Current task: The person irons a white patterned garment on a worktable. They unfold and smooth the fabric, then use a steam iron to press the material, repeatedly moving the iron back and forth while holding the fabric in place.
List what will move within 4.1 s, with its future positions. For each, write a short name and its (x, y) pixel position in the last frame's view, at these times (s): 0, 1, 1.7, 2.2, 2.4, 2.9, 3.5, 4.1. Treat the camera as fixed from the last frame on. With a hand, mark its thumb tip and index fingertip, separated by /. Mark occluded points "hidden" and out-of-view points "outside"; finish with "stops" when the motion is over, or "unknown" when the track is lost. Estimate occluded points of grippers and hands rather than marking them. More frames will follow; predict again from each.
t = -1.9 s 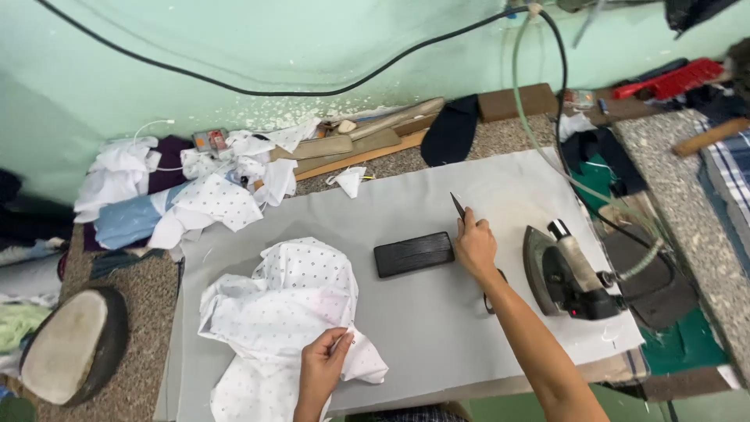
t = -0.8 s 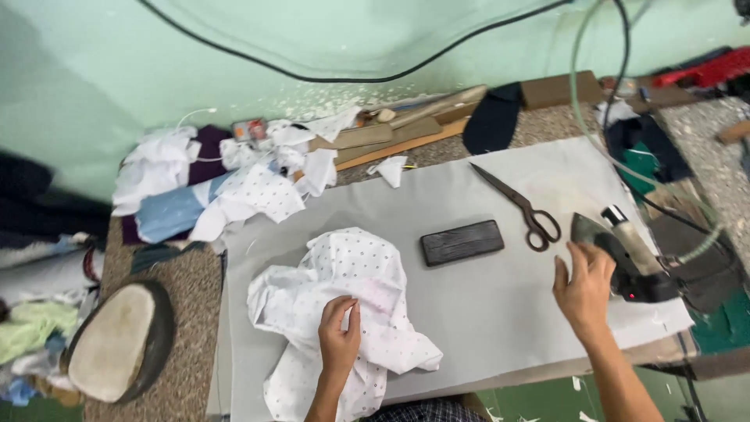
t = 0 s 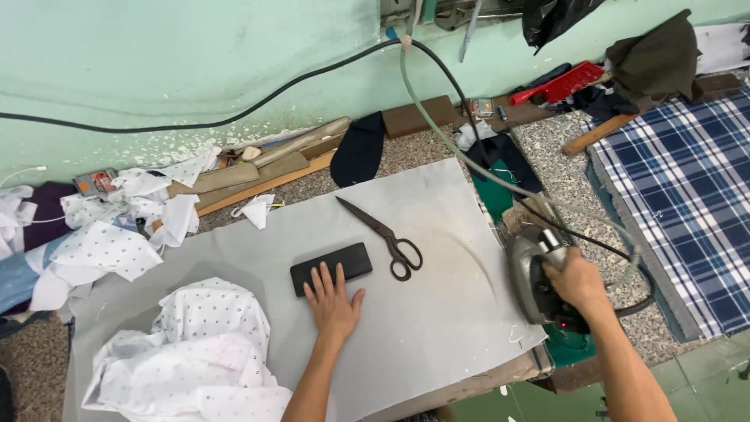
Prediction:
white patterned shirt: (193, 358) (176, 401) (228, 332) (170, 367) (199, 375) (217, 383) outside (152, 377)
black rectangular block: (330, 268) (335, 245) (318, 256) (301, 266) stops
left hand: (362, 289)/(338, 267) outside (201, 408)/(142, 393) outside outside outside/(28, 420) outside outside
right hand: (542, 272)/(565, 263) (320, 263)/(323, 244) (256, 275)/(254, 285) (329, 280)/(330, 275) (324, 352)/(324, 341) (216, 315)/(234, 271) (82, 308)/(69, 315) outside/(213, 372)

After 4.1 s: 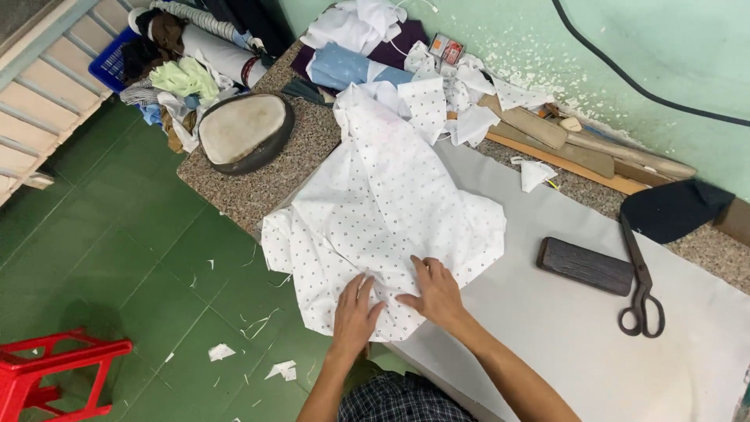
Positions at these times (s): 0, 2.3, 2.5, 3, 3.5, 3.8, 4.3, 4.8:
white patterned shirt: (381, 217) (392, 243) (397, 249) (407, 235) (371, 69) (405, 116) (427, 150) (427, 150)
black rectangular block: (585, 266) (585, 266) (585, 266) (585, 266) (599, 274) (592, 270) (590, 259) (602, 231)
right hand: (398, 299)/(416, 256) (624, 146)/(638, 145) (586, 114)/(604, 103) (449, 261)/(552, 229) (547, 270)/(566, 263) (532, 345)/(558, 336) outside outside

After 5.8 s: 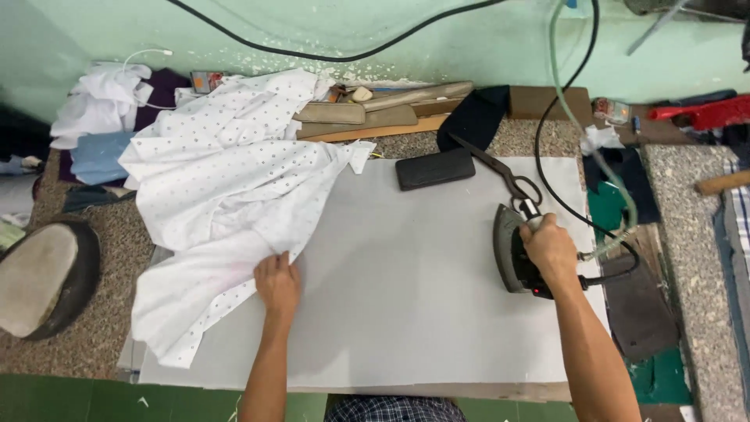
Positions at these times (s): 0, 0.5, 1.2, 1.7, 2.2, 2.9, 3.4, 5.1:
white patterned shirt: (229, 205) (303, 242) (177, 269) (174, 264) (249, 248) (246, 253) (245, 255) (234, 109)
steam iron: (527, 252) (548, 249) stops
left hand: (288, 262)/(288, 254) (416, 335)/(412, 351) outside (157, 355)/(98, 360) (305, 298)/(301, 278) (289, 288)/(289, 270) (282, 289)/(280, 276) unknown
right hand: (526, 227)/(547, 228) (527, 229)/(545, 216) (250, 245)/(209, 217) (316, 280)/(333, 279) (479, 306)/(478, 301) (469, 328)/(473, 315) (484, 326)/(485, 319) (517, 187)/(509, 171)

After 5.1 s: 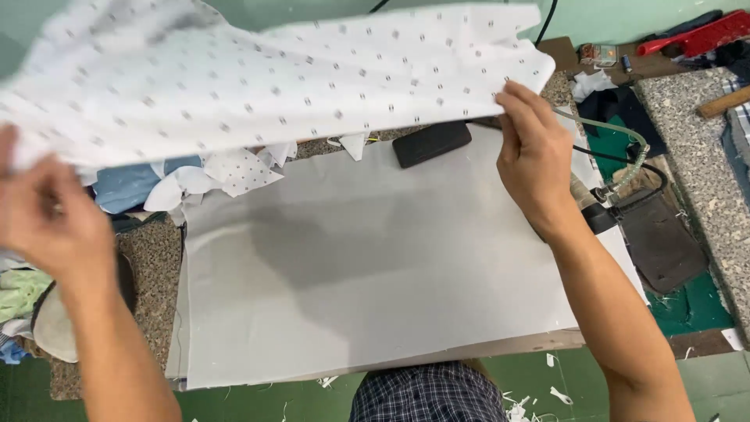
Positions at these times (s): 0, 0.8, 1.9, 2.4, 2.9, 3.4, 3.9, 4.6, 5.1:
white patterned shirt: (234, 88) (274, 236) (266, 252) (273, 252) stops
steam iron: (580, 209) (580, 209) (580, 209) (580, 209) (543, 203) (533, 220) (529, 290) (537, 296) (537, 284)
large dark tailor's scissors: (500, 123) (500, 123) (500, 123) (500, 123) (500, 123) (500, 123) (500, 123) (505, 122) (490, 107)
right hand: (507, 113)/(497, 99) (493, 308)/(478, 290) (411, 292)/(405, 271) (417, 288)/(412, 269) (560, 194)/(572, 179) (554, 190)/(567, 189) (572, 272)/(586, 276) (585, 268)/(602, 271) (569, 244)/(589, 256)

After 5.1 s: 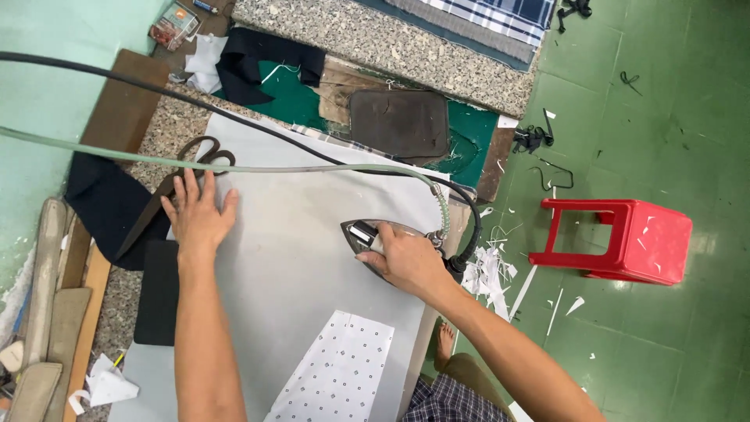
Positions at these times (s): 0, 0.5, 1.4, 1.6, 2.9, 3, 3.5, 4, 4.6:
steam iron: (389, 249) (372, 210) (385, 212) (388, 213) (449, 250) (449, 250) (405, 250) (305, 248) (299, 252)
black rectangular block: (161, 293) (173, 308) (154, 348) stops
left hand: (233, 190)/(205, 173) (200, 296)/(155, 282) (418, 282)/(382, 289) (433, 285)/(399, 290) (471, 313)/(444, 310) (471, 313)/(444, 310) (429, 282)/(394, 301) (401, 251)/(364, 271) (373, 327)/(335, 345)
right hand: (360, 256)/(383, 232) (341, 209)/(364, 195) (369, 239)/(367, 207) (374, 238)/(368, 209) (444, 270)/(426, 250) (444, 274)/(426, 250) (394, 271)/(391, 250) (287, 267)/(284, 251) (272, 278)/(263, 253)

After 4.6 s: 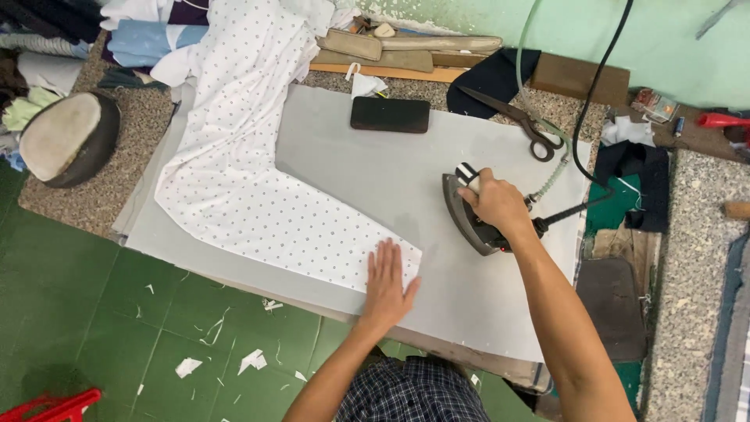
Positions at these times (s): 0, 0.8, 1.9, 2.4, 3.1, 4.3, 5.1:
steam iron: (483, 213) (515, 274) (524, 232) (534, 234) (534, 234) (534, 234) (525, 232)
left hand: (422, 279)/(401, 247) (381, 263)/(363, 235) (448, 335)/(448, 302) (414, 265)/(391, 238) (406, 265)/(391, 240) (424, 265)/(412, 236) (428, 264)/(419, 238)
right hand: (466, 193)/(482, 185) (507, 254)/(530, 258) (507, 217)/(534, 203) (437, 259)/(434, 254) (408, 260)/(407, 248) (418, 258)/(425, 244) (509, 222)/(530, 200)

